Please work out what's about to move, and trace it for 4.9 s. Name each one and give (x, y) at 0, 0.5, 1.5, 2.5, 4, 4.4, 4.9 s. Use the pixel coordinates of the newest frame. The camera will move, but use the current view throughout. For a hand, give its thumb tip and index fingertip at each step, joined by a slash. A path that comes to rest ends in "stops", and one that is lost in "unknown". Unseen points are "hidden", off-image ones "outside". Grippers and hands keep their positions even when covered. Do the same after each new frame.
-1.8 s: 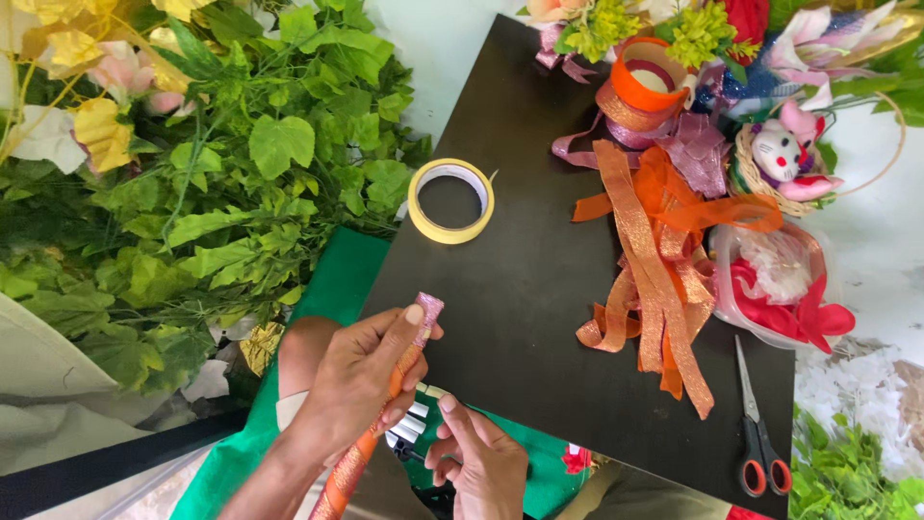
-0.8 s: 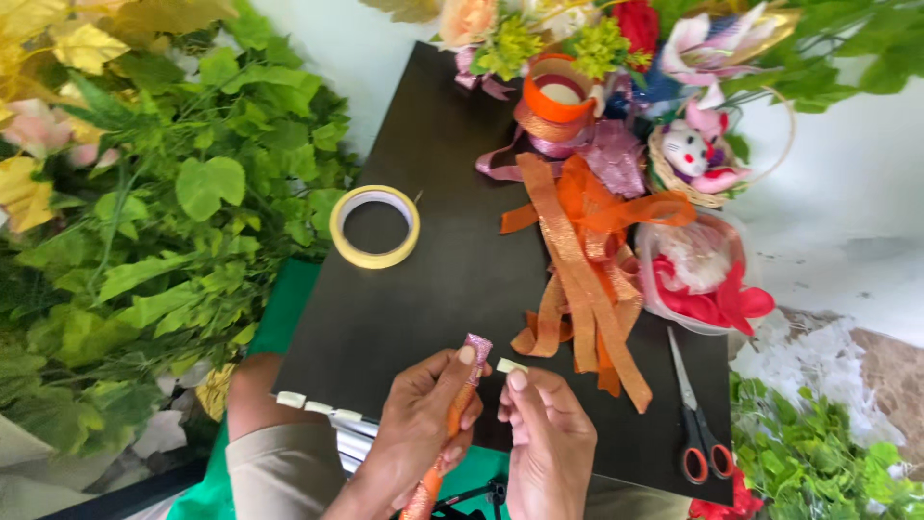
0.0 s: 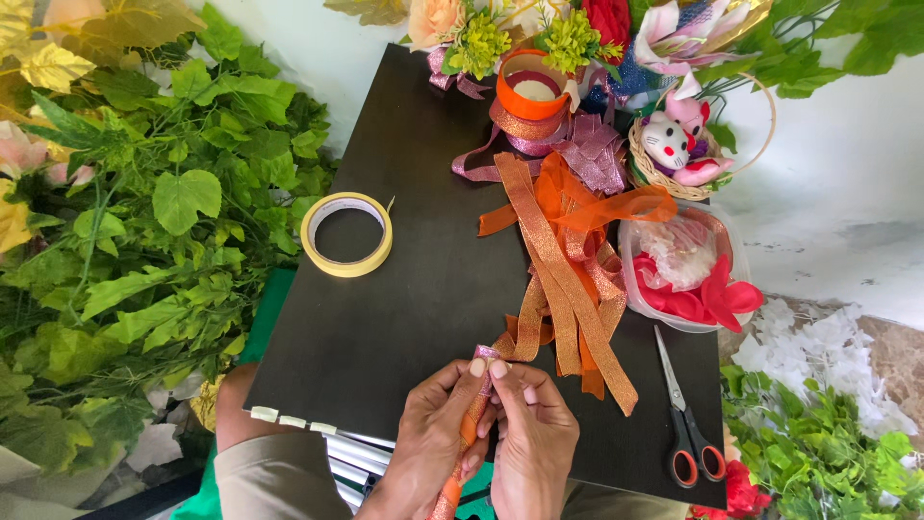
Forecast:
orange and pink ribbon-wrapped stick: (456, 469) (455, 471) (442, 477) (454, 449) (462, 470) (464, 471) (472, 474)
red fabric flower petals: (729, 296) (729, 296) (729, 296) (729, 296) (700, 320) (616, 369) (548, 409)
left hand: (485, 364)/(503, 390) (485, 365)/(497, 398) (481, 357)/(471, 425) (479, 355)/(515, 399) (492, 355)/(524, 403) (512, 370)/(534, 404) (543, 405)/(540, 402)
right hand: (498, 364)/(494, 378) (496, 365)/(494, 378) (492, 375)/(480, 357) (717, 335)/(738, 316) (736, 316)/(733, 316) (648, 361)/(640, 351) (577, 397)/(567, 392)

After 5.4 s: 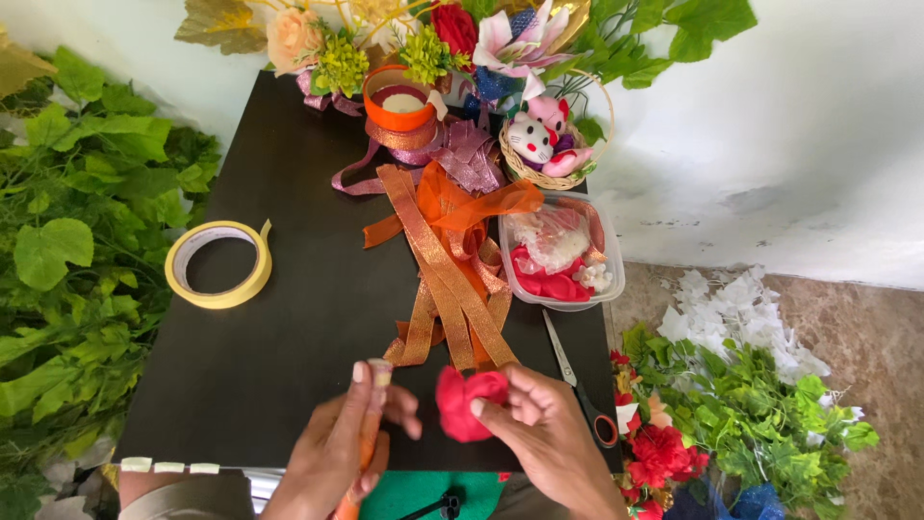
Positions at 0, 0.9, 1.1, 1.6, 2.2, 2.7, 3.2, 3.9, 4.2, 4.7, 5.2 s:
red fabric flower petals: (469, 402) (450, 443) (445, 445) (435, 457) (431, 445) (429, 439) (430, 435) (432, 435) (434, 439) stops
pin with white bead head: hidden hidden hidden hidden hidden hidden (590, 275) (609, 265) (476, 403) (439, 410) (431, 415)
left hand: (377, 370)/(422, 412) (428, 435)/(420, 495) (432, 444)/(443, 482) (418, 448)/(417, 494) (413, 439)/(408, 487) (414, 430)/(407, 477) (411, 422)/(415, 474) (416, 427)/(404, 475) (417, 428)/(409, 472) (426, 431)/(419, 477) (426, 431)/(410, 478)
right hand: (469, 408)/(464, 401) (447, 433)/(443, 436) (441, 439)/(436, 435) (512, 369)/(504, 363) (584, 275)/(585, 270) (606, 282)/(607, 269) (596, 283)/(592, 262) (613, 276)/(616, 263) (493, 407)/(484, 393) (456, 423)/(449, 408) (448, 430)/(442, 416)

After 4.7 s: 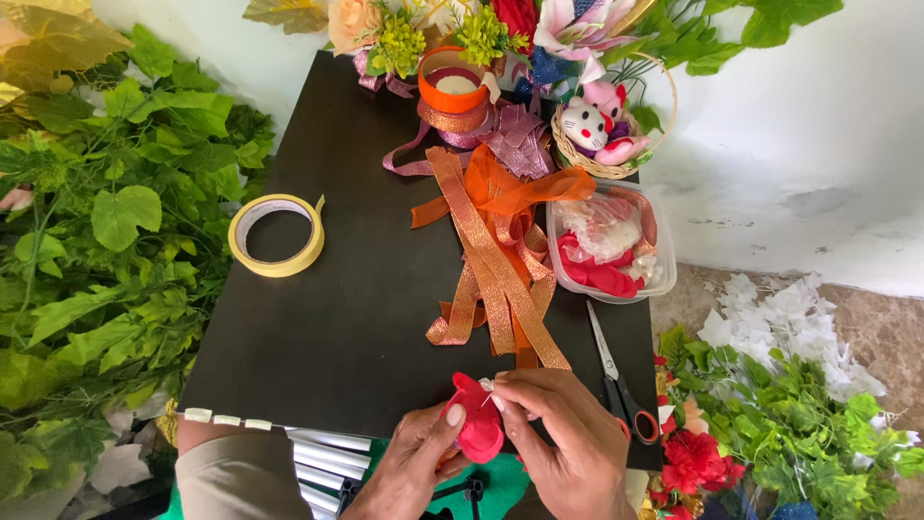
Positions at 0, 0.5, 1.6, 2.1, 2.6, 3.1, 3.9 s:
orange and pink ribbon-wrapped stick: hidden hidden hidden (304, 372) (293, 353) (291, 356) (302, 351)
red fabric flower petals: (476, 419) (475, 419) (462, 455) (434, 396) (410, 388) (419, 396) (427, 409)
pin with white bead head: (487, 387) (479, 391) (474, 445) hidden hidden hidden hidden
left hand: (467, 408)/(457, 453) (467, 409)/(449, 453) (462, 468)/(481, 451) (416, 428)/(429, 367) (421, 385)/(380, 373) (419, 379)/(381, 384) (431, 414)/(386, 389)
right hand: (504, 401)/(497, 386) (494, 407)/(490, 393) (489, 450)/(472, 446) (441, 441)/(430, 392) (411, 440)/(405, 381) (410, 446)/(406, 394) (461, 419)/(451, 404)

